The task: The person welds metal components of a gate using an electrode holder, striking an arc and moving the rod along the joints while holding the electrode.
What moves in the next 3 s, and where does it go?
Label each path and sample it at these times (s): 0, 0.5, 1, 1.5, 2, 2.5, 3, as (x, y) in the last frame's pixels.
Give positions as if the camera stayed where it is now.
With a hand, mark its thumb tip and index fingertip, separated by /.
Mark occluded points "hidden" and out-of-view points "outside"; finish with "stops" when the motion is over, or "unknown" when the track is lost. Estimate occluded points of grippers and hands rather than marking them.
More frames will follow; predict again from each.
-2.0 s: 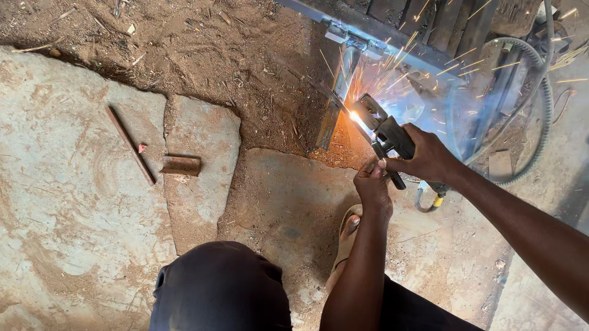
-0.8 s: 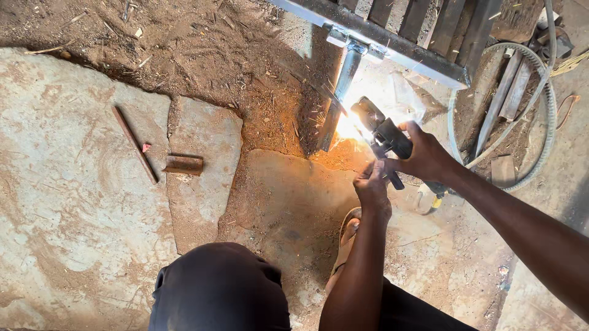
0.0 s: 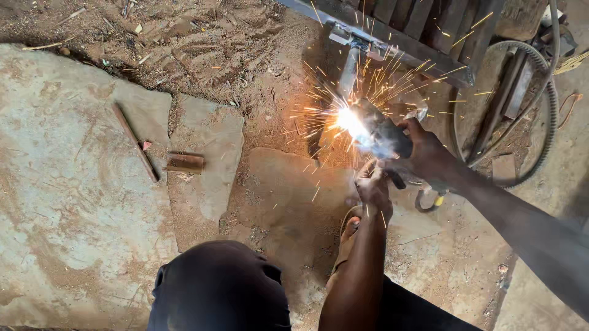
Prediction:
welding electrode holder: (388, 134) (387, 133) (387, 135) (387, 138) (386, 138) (412, 131) (422, 154)
short steel rod piece: (367, 137) (365, 135) hidden hidden hidden hidden (362, 121)
left hand: (379, 161)/(381, 157) (378, 165)/(382, 164) (382, 168)/(384, 165) (379, 162)/(387, 159) (377, 163)/(385, 161) (371, 165)/(377, 167) (308, 36)/(309, 44)
right hand: (385, 165)/(398, 134) (383, 164)/(402, 130) (380, 169)/(396, 131) (380, 166)/(401, 137) (379, 168)/(397, 135) (407, 153)/(417, 128) (418, 177)/(433, 155)

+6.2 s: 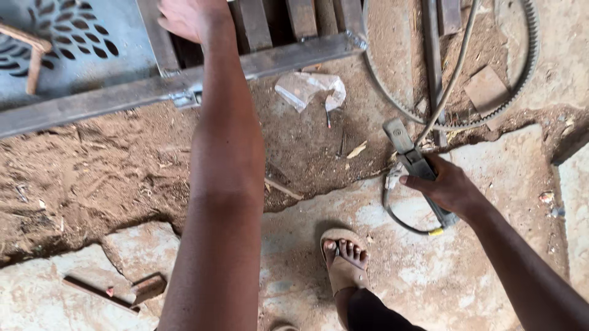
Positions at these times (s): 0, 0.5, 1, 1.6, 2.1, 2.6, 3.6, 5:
welding electrode holder: (417, 167) (423, 168) (422, 172) (425, 177) (429, 173) (424, 151) (439, 141) (422, 151)
long grey welding electrode: hidden hidden hidden hidden hidden (258, 120) hidden (278, 154)
right hand: (402, 182)/(418, 168) (406, 181)/(418, 171) (405, 183)/(417, 168) (409, 187)/(421, 175) (410, 186)/(424, 171) (412, 163)/(414, 150) (432, 143)/(425, 139) (443, 176)/(400, 148)

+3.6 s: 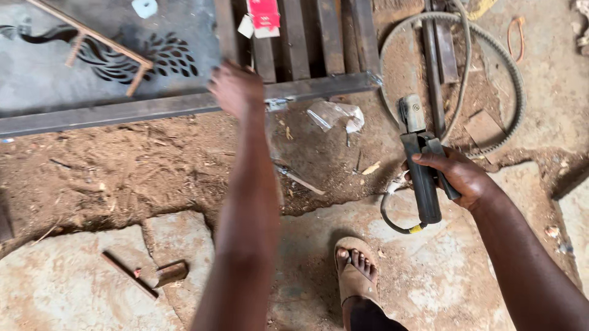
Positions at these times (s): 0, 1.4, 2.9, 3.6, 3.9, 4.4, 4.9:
welding electrode holder: (422, 158) (402, 156) (505, 198) (388, 228) (386, 222) (408, 205) (357, 254)
long grey welding electrode: hidden (289, 153) (368, 148) (302, 193) (302, 188) (314, 170) (281, 205)
left hand: (240, 73)/(236, 74) (278, 158)/(281, 156) (342, 226)/(341, 221) (323, 184)/(332, 181) (323, 183)/(333, 179) (329, 183)/(338, 178) (330, 182)/(339, 178)
right hand: (415, 158)/(411, 158) (416, 172)/(386, 157) (475, 245)/(480, 198) (389, 268)/(387, 196) (388, 269)/(393, 191) (395, 247)/(414, 187) (360, 295)/(356, 221)

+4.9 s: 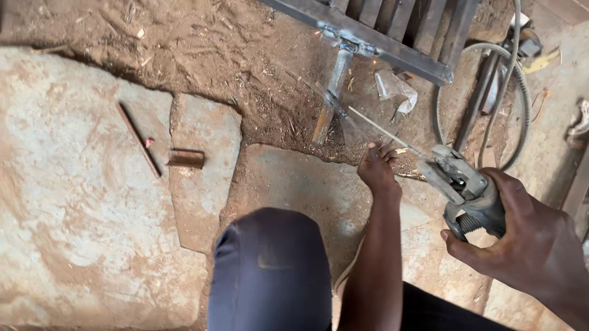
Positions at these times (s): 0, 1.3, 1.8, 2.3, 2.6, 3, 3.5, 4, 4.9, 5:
welding electrode holder: (467, 195) (458, 180) (463, 176) (457, 170) (456, 170) (459, 165) (460, 161) (458, 157) (455, 150) (459, 149)
long grey welding electrode: (387, 132) (386, 130) (385, 126) (380, 122) (380, 121) (380, 120) (379, 119) (377, 117) (378, 114) (383, 114)
right hand: (449, 231)/(485, 166) (444, 227)/(481, 160) (446, 222)/(480, 156) (440, 216)/(478, 152) (437, 215)/(475, 146) (440, 213)/(478, 142) (442, 209)/(481, 139) (439, 204)/(476, 132) (439, 199)/(473, 135) (441, 199)/(476, 137)

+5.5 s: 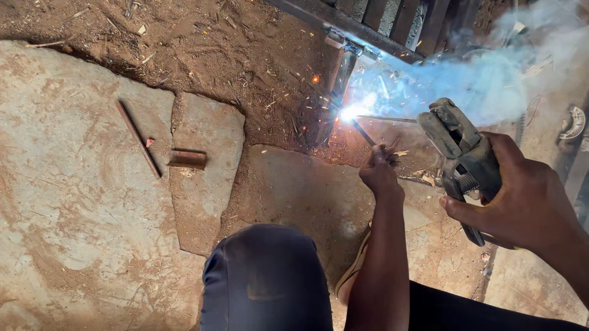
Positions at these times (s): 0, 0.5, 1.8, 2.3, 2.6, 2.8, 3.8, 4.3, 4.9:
welding electrode holder: (464, 154) (462, 155) (455, 153) (454, 154) (465, 159) (497, 146) (477, 137) (467, 149) (424, 165)
long grey welding electrode: (386, 118) (383, 118) (382, 119) (381, 119) (395, 118) (410, 100) (397, 87) (390, 98) (367, 123)
short steel rod piece: (366, 136) (365, 136) (360, 139) (343, 144) (305, 144) (259, 161) (281, 152) (316, 118) (310, 112)
left hand: (376, 148)/(385, 147) (376, 148)/(384, 147) (369, 155)/(379, 155) (340, 161)/(346, 163) (296, 157)/(305, 160) (271, 167)/(288, 172) (278, 166)/(273, 166) (321, 139)/(315, 135) (314, 131)/(311, 128)
right hand: (446, 205)/(479, 140) (445, 203)/(479, 137) (438, 200)/(469, 134) (442, 203)/(472, 148) (446, 199)/(475, 151) (465, 191)/(502, 141) (451, 176)/(482, 122) (441, 181)/(470, 141) (410, 195)/(431, 147)

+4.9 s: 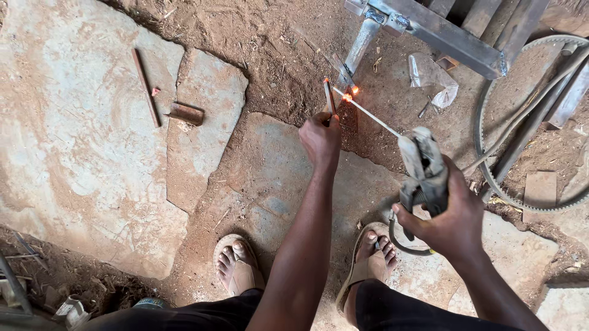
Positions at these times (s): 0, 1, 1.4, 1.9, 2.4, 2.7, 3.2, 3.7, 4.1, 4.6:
welding electrode holder: (426, 175) (417, 174) (416, 171) (417, 169) (415, 168) stops
short steel rod piece: (329, 97) (325, 98) (326, 103) hidden hidden hidden (321, 116) stops
left hand: (330, 119)/(329, 115) (328, 118)/(327, 115) (331, 120)/(324, 114) (329, 118)/(324, 111) (330, 117)/(324, 111) (325, 120)/(323, 111) (318, 125)/(313, 113) (308, 116)/(312, 115) (301, 113)/(310, 114) (303, 113)/(312, 115)
right hand: (398, 206)/(443, 156) (390, 206)/(428, 155) stops

